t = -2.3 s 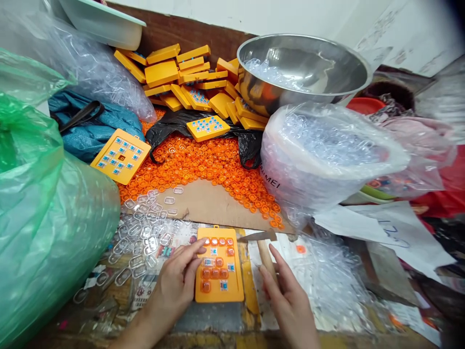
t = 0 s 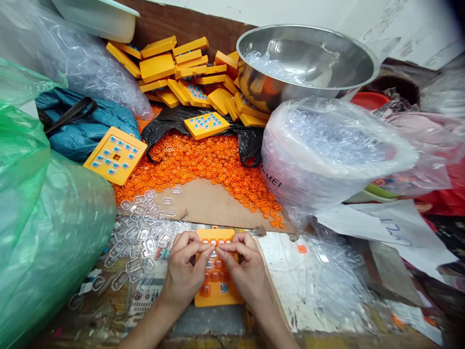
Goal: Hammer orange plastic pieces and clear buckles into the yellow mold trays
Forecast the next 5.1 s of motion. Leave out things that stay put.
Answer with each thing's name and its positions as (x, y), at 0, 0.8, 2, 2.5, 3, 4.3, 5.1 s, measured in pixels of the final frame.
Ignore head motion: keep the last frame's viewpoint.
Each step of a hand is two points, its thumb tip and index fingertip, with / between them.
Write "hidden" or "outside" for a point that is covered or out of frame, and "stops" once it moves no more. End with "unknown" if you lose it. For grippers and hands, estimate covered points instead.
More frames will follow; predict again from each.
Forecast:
clear plastic strip: hidden hidden hidden hidden (231, 306) (227, 290) (225, 289)
left hand: (208, 244)/(213, 252) (206, 246)/(210, 247) (207, 292)/(217, 288) (203, 298)/(211, 288) (224, 310)/(231, 300) (214, 294)/(223, 291) (200, 280)/(210, 264)
right hand: (221, 246)/(218, 249) (302, 288)/(294, 271) (289, 309)/(288, 291) unknown

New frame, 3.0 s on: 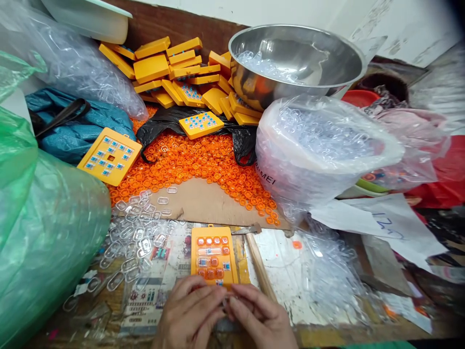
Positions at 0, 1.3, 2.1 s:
clear plastic strip: (225, 302) (221, 287) (220, 286)
left hand: (217, 306)/(225, 296) (209, 292)/(218, 289) (195, 279)/(205, 262)
right hand: (232, 295)/(223, 285) (350, 129)/(339, 131) (271, 225)/(268, 211)

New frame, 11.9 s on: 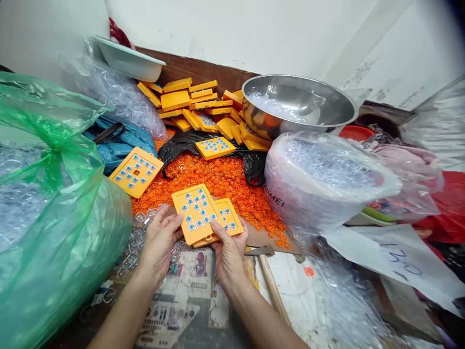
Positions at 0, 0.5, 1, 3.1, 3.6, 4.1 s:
wooden-handled hammer: (272, 286) (272, 286) (272, 286) hidden hidden (301, 297)
yellow tray with blue squares: (196, 212) (190, 236) (231, 303) (238, 306) (238, 308) (241, 305)
yellow tray with blue squares: (223, 220) (208, 211) (206, 214) stops
left hand: (182, 215)/(171, 205) (197, 257)/(184, 236) (207, 314)/(208, 294) (237, 271)/(247, 241) (235, 273)/(244, 244) (256, 249)/(260, 239)
right hand: (214, 220)/(237, 218) (220, 231)/(227, 224) (225, 256)/(220, 252) unknown

